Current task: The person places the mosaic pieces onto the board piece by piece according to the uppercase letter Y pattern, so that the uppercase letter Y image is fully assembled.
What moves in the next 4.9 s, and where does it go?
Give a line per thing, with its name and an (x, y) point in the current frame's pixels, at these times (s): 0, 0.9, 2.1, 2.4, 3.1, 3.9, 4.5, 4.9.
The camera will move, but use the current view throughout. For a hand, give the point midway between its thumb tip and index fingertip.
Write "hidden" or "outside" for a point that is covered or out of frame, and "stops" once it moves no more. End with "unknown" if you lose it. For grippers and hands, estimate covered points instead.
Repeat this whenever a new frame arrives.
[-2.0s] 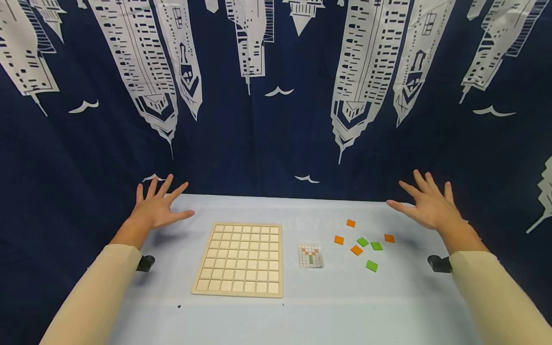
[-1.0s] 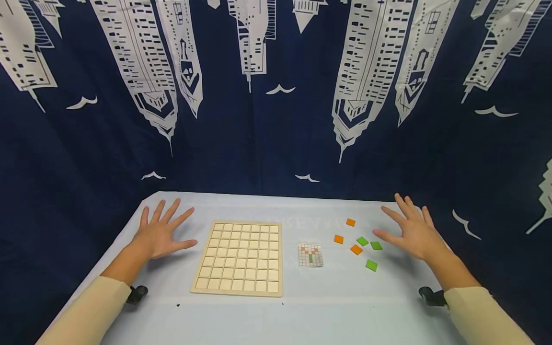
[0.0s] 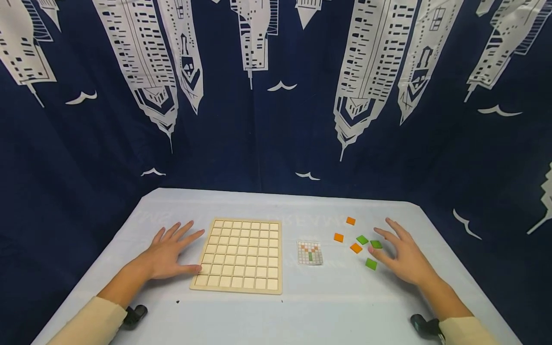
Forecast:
left hand: (209, 248) (211, 261) (208, 264) unknown
right hand: (378, 239) (371, 250) (377, 265) (378, 265) (380, 266) (379, 265) (375, 263) (371, 262)

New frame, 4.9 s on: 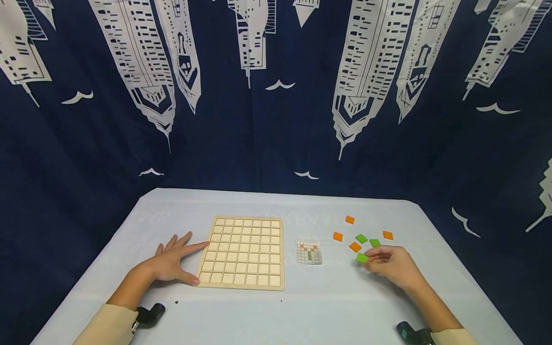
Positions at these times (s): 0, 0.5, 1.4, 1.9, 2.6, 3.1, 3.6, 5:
green square mosaic tile: (362, 258) (351, 258) (329, 264) (316, 266) (301, 267) (291, 267) (281, 265) (252, 268)
right hand: (370, 261) (359, 261) (338, 269) (324, 271) (310, 271) (299, 270) (289, 269) (260, 271)

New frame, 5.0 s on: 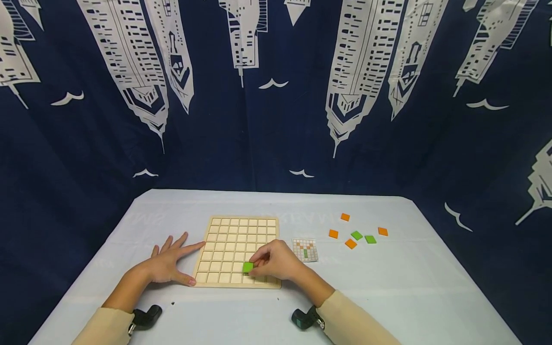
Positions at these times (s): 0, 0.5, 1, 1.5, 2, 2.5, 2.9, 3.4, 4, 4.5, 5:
right hand: (256, 270) (249, 268) (246, 269) (246, 269) (246, 269) (246, 268) (253, 264) (267, 258) (291, 255) (315, 252) (338, 248)

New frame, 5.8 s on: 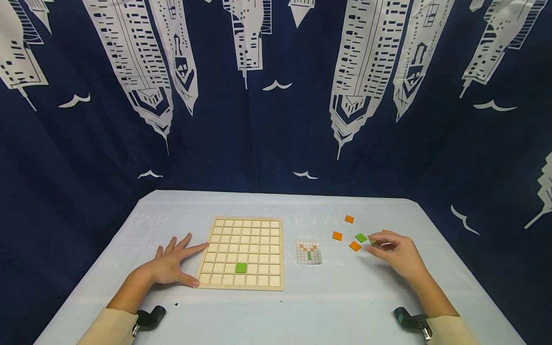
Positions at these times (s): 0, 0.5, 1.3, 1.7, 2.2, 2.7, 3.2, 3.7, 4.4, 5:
right hand: (374, 243) (385, 240) (381, 241) (381, 243) (380, 243) (380, 244) (381, 244) (382, 246) (382, 246) (378, 250)

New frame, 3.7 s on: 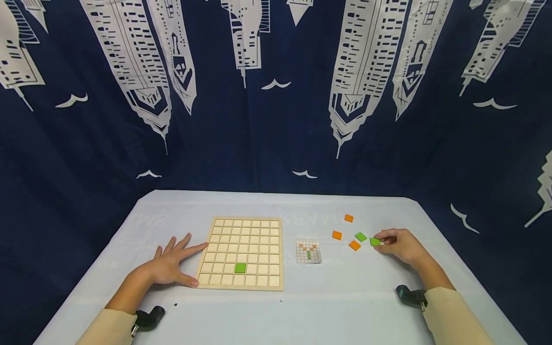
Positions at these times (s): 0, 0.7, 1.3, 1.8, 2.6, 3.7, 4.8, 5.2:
green square mosaic tile: (374, 241) (375, 244) (372, 246) (365, 249) (352, 253) (331, 264) (303, 265) (292, 266)
right hand: (381, 245) (382, 246) (377, 249) (371, 252) (358, 257) (337, 268) (309, 270) (300, 269)

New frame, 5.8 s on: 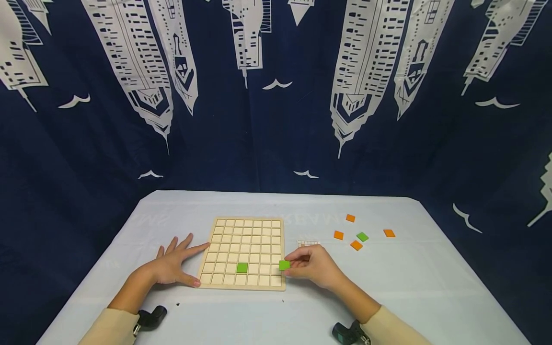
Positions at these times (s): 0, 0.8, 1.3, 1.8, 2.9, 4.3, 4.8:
green square mosaic tile: (285, 265) (268, 264) (258, 260) (252, 258) (246, 254) stops
right hand: (291, 269) (274, 267) (265, 264) (258, 261) (251, 258) stops

